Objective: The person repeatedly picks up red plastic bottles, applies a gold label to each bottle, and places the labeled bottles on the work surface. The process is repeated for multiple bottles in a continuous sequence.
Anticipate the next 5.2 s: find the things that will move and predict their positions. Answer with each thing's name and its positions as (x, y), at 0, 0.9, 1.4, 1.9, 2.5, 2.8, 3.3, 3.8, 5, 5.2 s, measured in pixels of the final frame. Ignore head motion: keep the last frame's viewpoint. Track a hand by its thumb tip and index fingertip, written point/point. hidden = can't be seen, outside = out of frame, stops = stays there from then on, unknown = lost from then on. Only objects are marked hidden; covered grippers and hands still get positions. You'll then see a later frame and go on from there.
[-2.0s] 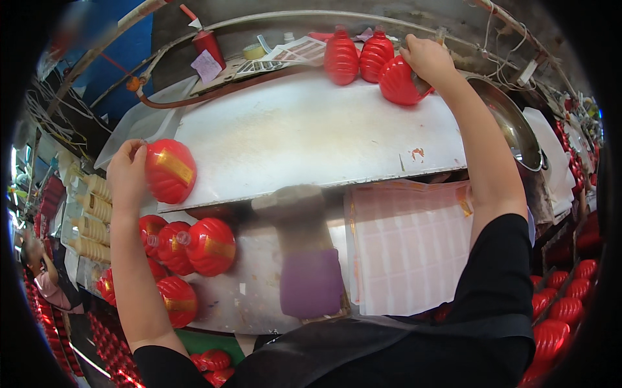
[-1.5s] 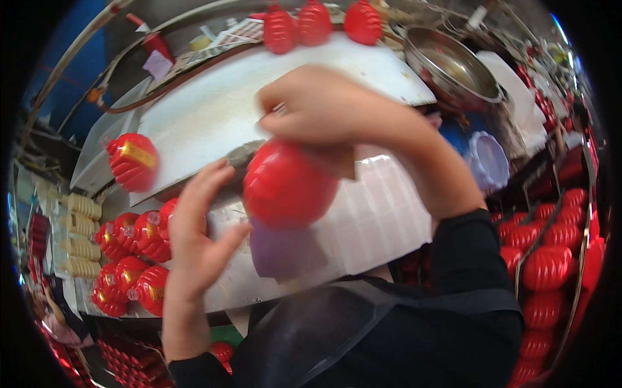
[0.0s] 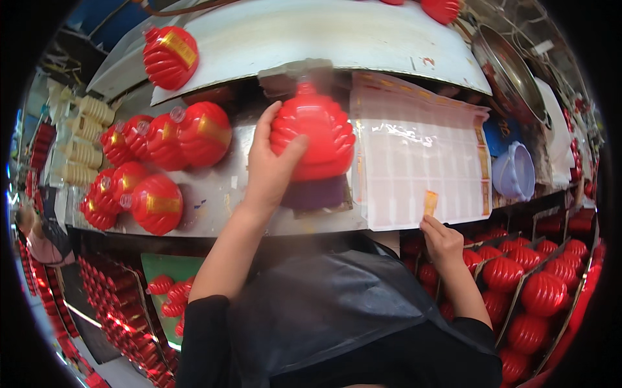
gold label: (431, 204) (308, 126) (312, 122) (312, 126) (314, 130) (313, 130) (314, 130) (316, 128) (312, 123) (316, 133)
flat brown scraper: hidden hidden (363, 161) (371, 181) (368, 182) (364, 179) (364, 180) (369, 165) (312, 177) (337, 105)
left hand: (303, 136)/(280, 105) (318, 113)/(299, 94) (330, 149)/(290, 97) (316, 142)/(317, 107) (311, 139)/(310, 102) (314, 133)/(298, 96) (318, 136)/(293, 94) (324, 148)/(294, 94) (286, 112)/(293, 100) (312, 117)/(293, 92)
right hand: (423, 230)/(424, 220) (339, 189)/(316, 165) (329, 130)/(317, 104) (335, 146)/(327, 103) (332, 150)/(324, 104) (325, 141)/(321, 101) (329, 138)/(324, 99) (331, 135)/(316, 108) (331, 180)/(320, 175) (338, 115)/(331, 98)

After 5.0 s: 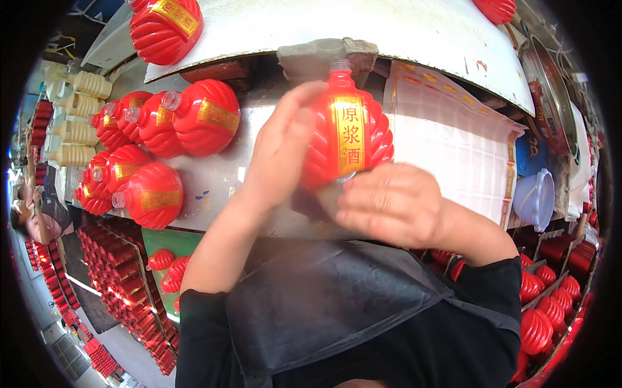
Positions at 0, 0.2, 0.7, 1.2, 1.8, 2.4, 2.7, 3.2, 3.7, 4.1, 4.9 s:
red ribbed plastic bottle: (346, 133) (343, 143) (350, 156) (349, 159) (350, 159) (340, 138) (336, 137) (341, 131) (342, 134) stops
gold label: (349, 135) (349, 140) (353, 164) (357, 171) (355, 167) (342, 132) (340, 131) (346, 125) (346, 130) stops
flat brown scraper: (337, 197) (378, 106) (374, 105) (396, 96) (376, 104) (372, 191) (360, 140) (345, 191) (346, 203) (368, 187) (386, 208)
left hand: (312, 109)/(320, 86) (343, 114)/(320, 74) (362, 161)/(322, 61) (364, 135)/(338, 71) (325, 108)/(329, 70) (315, 78)/(319, 74) (301, 87)/(318, 79) (301, 95)/(315, 84) (301, 97)/(318, 87) (301, 93)/(317, 86) (346, 160)/(306, 112)
right hand: (359, 200)/(348, 199) (378, 118)/(372, 95) (375, 97)/(366, 66) (388, 103)/(382, 63) (376, 105)/(370, 70) (379, 197)/(374, 204) (384, 158)/(377, 155) (353, 210)/(343, 205) (354, 225)/(346, 220) (372, 204)/(369, 206) (357, 165)/(381, 115)

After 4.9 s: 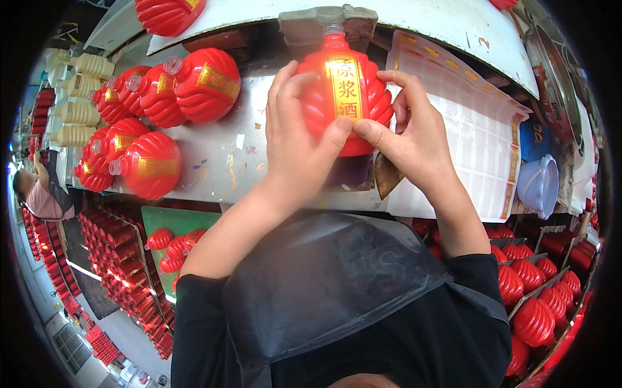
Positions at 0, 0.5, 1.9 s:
flat brown scraper: (388, 175) (386, 174) (349, 162)
left hand: (346, 122)/(306, 74) (340, 118)/(308, 73) (290, 99)/(303, 69)
right hand: (358, 128)/(382, 82) (357, 127)/(384, 79) (364, 172)/(356, 172)

